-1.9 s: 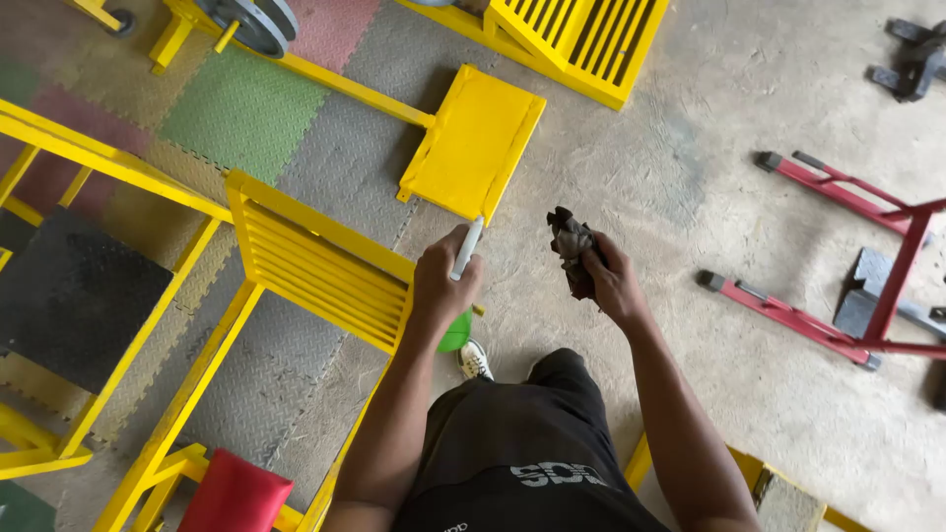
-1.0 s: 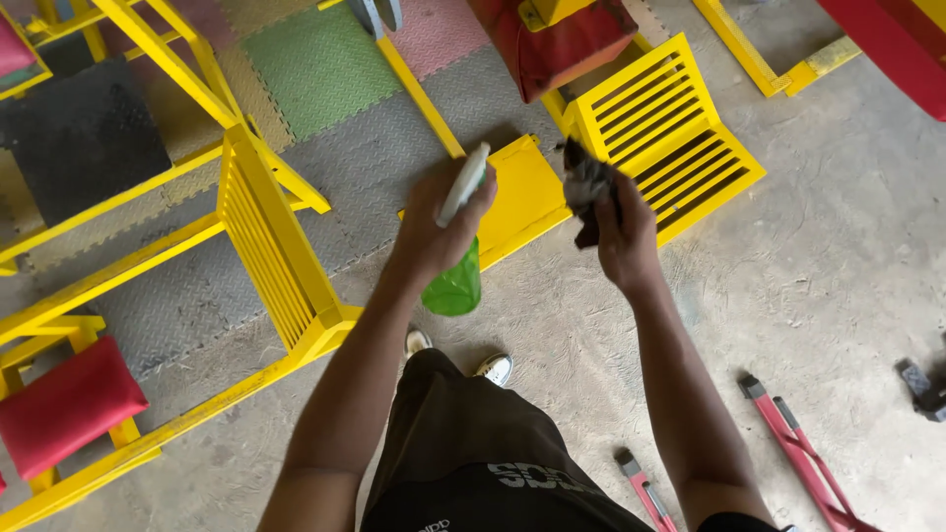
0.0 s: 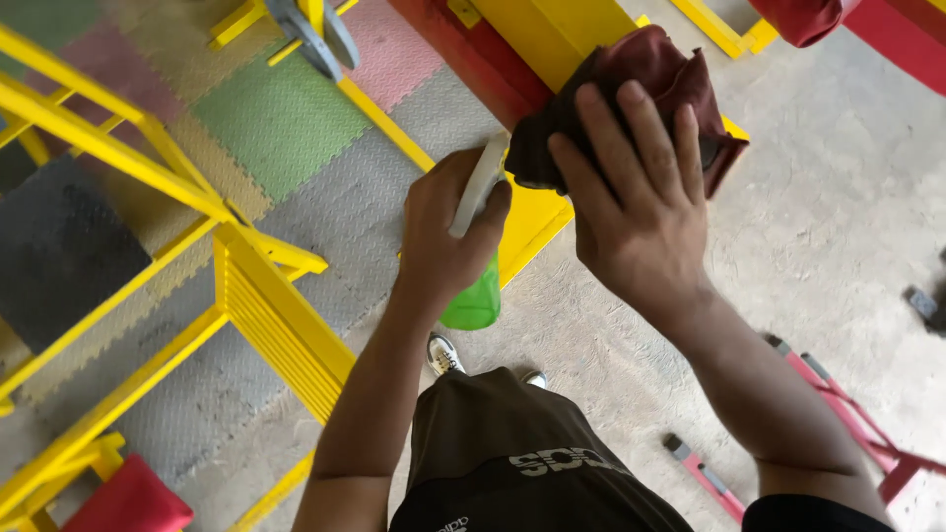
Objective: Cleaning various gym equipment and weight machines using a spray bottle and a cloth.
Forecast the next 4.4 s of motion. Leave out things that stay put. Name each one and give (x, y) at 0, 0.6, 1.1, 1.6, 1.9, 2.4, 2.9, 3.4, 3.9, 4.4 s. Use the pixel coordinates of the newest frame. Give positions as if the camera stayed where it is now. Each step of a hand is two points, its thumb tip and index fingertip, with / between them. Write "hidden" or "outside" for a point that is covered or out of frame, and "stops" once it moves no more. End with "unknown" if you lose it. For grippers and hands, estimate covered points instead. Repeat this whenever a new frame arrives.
green spray bottle with white nozzle: (470, 236) (381, 191) (435, 174) (458, 184) (407, 162) (294, 94) (247, 57) (254, 57) (326, 52) (446, 124)
dark grey and maroon cloth: (621, 111) (487, 20) (596, 125) (559, 106) (484, 43) outside outside outside outside (532, 134)
left hand: (502, 190)/(498, 151) (408, 155)/(407, 123) (464, 138)/(449, 53) (478, 136)/(458, 69) (424, 109)/(417, 71) (319, 45)/(321, 17) (275, 9)/outside (286, 11)/outside (364, 12)/outside (485, 89)/(493, 53)
right hand: (590, 174)/(564, 142) (477, 91)/(455, 35) (593, 185)/(567, 147) (581, 155)/(550, 122) (516, 105)/(473, 63) (403, 10)/outside outside (457, 56)/(403, 10) (431, 44)/(398, 1) (554, 187)/(523, 139)

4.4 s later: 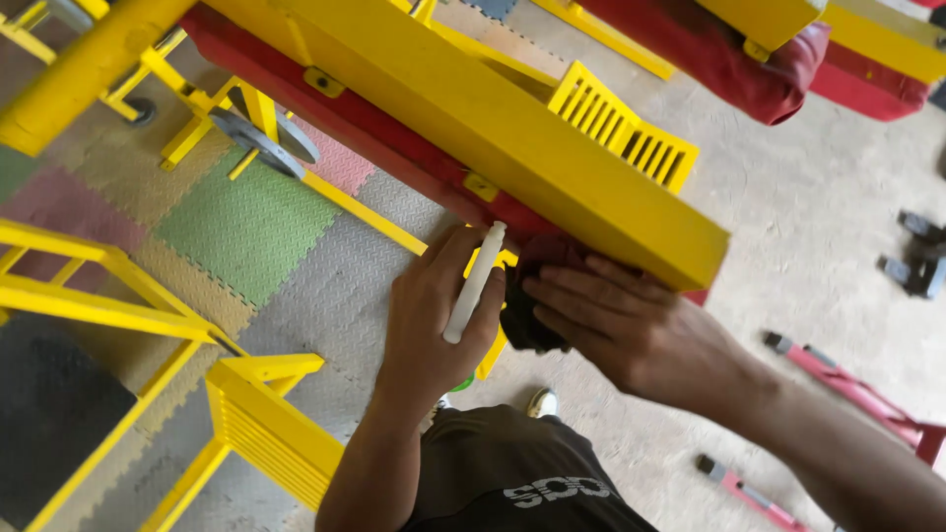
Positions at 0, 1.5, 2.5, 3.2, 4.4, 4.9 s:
green spray bottle with white nozzle: (463, 315) (727, 433) (792, 347) (773, 212) (702, 160) (666, 146)
dark grey and maroon cloth: (544, 293) (708, 268) (569, 150) (473, 146) (446, 186) (416, 195)
left hand: (494, 274)/(494, 236) (746, 403)/(730, 357) (781, 306)/(752, 288) (752, 195)/(732, 205) (682, 145)/(667, 158) (659, 135)/(635, 142)
right hand: (577, 339)/(537, 302) (724, 265)/(714, 231) (583, 167)/(546, 166) (499, 159)/(465, 156) (501, 260)/(496, 264) (398, 175)/(360, 158)

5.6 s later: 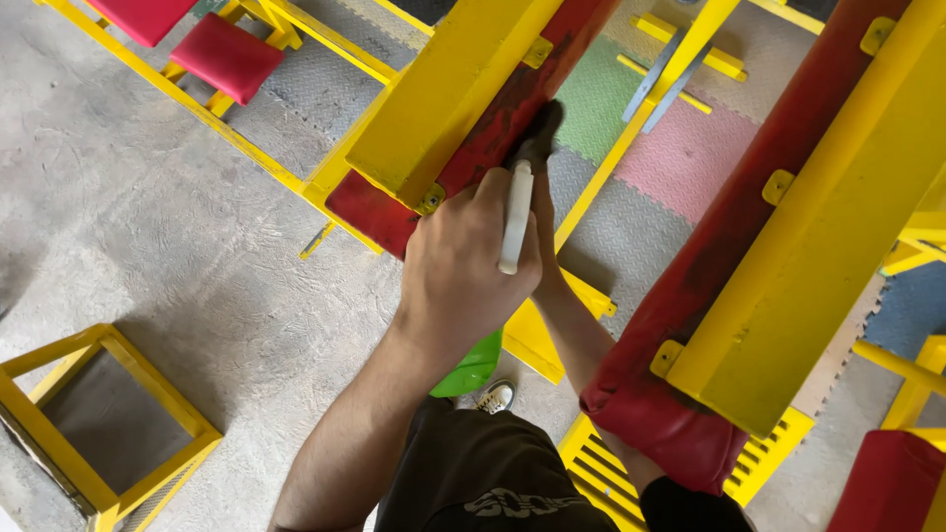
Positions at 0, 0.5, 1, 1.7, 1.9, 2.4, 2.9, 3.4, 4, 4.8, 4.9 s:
green spray bottle with white nozzle: (510, 259) (488, 291) (427, 338) (612, 359) (584, 382) (500, 404) (507, 366) (572, 315) (627, 258) (635, 263) (624, 272)
dark grey and maroon cloth: (538, 136) (566, 209) (488, 256) (744, 215) (679, 252) (599, 391) (597, 386) (725, 171) (784, 82) (728, 204) (706, 286)
left hand: (521, 220)/(508, 203) (510, 259)/(503, 213) (465, 322)/(479, 275) (643, 363)/(691, 330) (620, 383)/(647, 329) (537, 399)/(561, 342) (540, 364)/(575, 319) (597, 320)/(638, 251) (645, 251)/(685, 195) (660, 252)/(699, 206) (650, 260)/(705, 206)
right hand: (524, 155)/(494, 122) (547, 245)/(590, 198) (513, 330)/(501, 226) (860, 216)/(745, 174) (739, 268)/(671, 228) (614, 399)/(616, 378) (599, 410)/(628, 405) (737, 202)/(759, 198) (809, 107)/(776, 88) (742, 271)/(729, 258) (738, 315)/(719, 298)

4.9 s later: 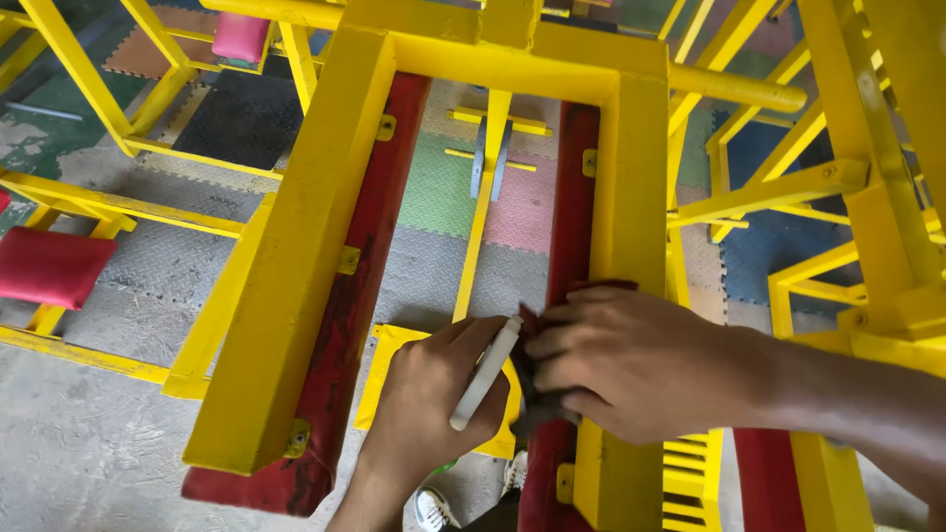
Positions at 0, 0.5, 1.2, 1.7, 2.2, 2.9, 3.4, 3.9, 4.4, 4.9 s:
green spray bottle with white nozzle: (475, 395) (443, 494) outside outside outside outside (685, 507) (652, 486) (655, 500) outside
dark grey and maroon cloth: (547, 369) (700, 295) (617, 422) (609, 327) (624, 312) (601, 293) (617, 183) (601, 217) (597, 276) (592, 340)
left hand: (491, 375)/(513, 316) (466, 470)/(488, 413) outside/(579, 506) outside outside/(688, 530) (721, 420)/(685, 446) (727, 379)/(714, 385) (674, 361)/(663, 361) (680, 357)/(660, 362) (680, 480)/(656, 451)
right hand: (576, 386)/(561, 373) (703, 321)/(689, 298) (631, 473)/(631, 399) (611, 322)/(604, 296) (602, 323)/(587, 296) (562, 372)/(549, 351) (611, 217)/(599, 191) (598, 251)/(578, 233) (616, 278)/(597, 268) (597, 379)/(594, 391)

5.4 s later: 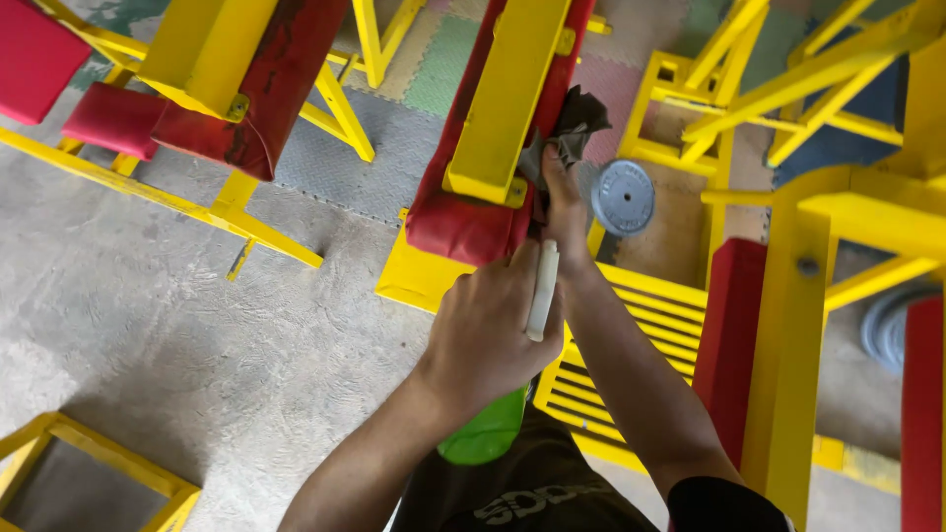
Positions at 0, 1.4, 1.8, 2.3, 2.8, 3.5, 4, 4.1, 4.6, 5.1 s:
green spray bottle with white nozzle: (517, 355) outside outside outside (624, 478) (617, 371) (625, 352) (627, 345) (638, 308) (634, 301)
dark grey and maroon cloth: (565, 136) (650, 517) (658, 473) (666, 519) (673, 470) (689, 325) (673, 402) (678, 365) (697, 295) (700, 270)
left hand: (554, 289)/(540, 271) outside/(618, 514) outside/(630, 531) outside (659, 472)/(662, 448) (640, 372)/(664, 351) (645, 357)/(667, 336) (648, 349)/(668, 327) (664, 309)/(676, 295) (659, 302)/(663, 300)
right hand: (555, 147)/(531, 138) outside/(651, 508) (652, 499)/(678, 453) outside/(649, 515) (657, 519)/(657, 464) (678, 360)/(680, 317) (667, 441)/(667, 387) (672, 404)/(684, 351) (680, 328)/(690, 286) (690, 291)/(707, 256)

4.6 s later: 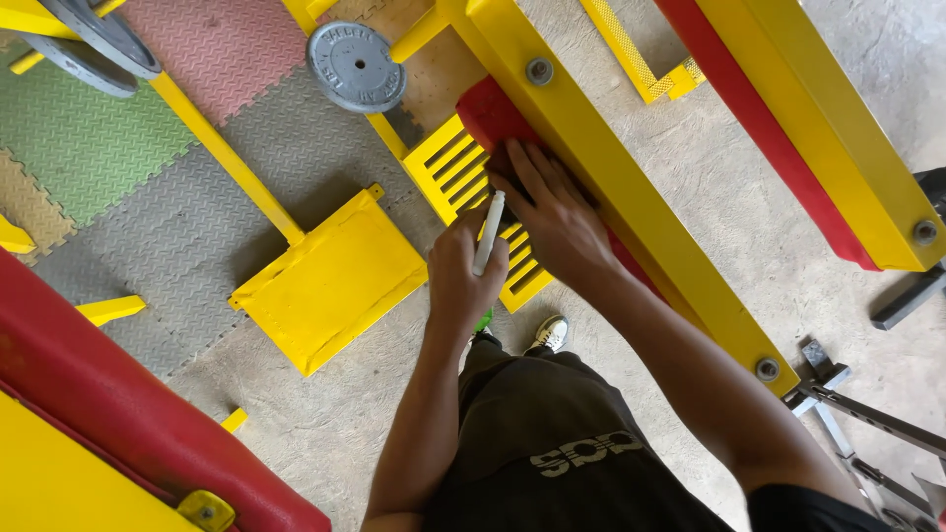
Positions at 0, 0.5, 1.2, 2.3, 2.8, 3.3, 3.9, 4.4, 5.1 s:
green spray bottle with white nozzle: (482, 259) (473, 257) (552, 283) (656, 374) (719, 358) (792, 355) (778, 331) (692, 272) (628, 229)
dark grey and maroon cloth: (507, 177) (484, 150) (587, 183) (607, 206) (711, 280) (664, 211) (612, 164) (581, 159) (576, 89)
left hand: (500, 239)/(493, 205) (490, 237)/(490, 222) (570, 257)/(558, 227) (663, 350)/(653, 321) (728, 332)/(711, 312) (799, 342)/(778, 335) (795, 309)/(771, 306) (713, 253)/(691, 257) (652, 210)/(632, 204)
right hand: (527, 218)/(494, 178) (498, 176)/(475, 133) (593, 227)/(572, 195) (624, 222)/(605, 192) (729, 308)/(720, 242) (690, 245)/(650, 250) (623, 190)/(594, 207) (592, 162)/(567, 163) (577, 132)/(551, 110)

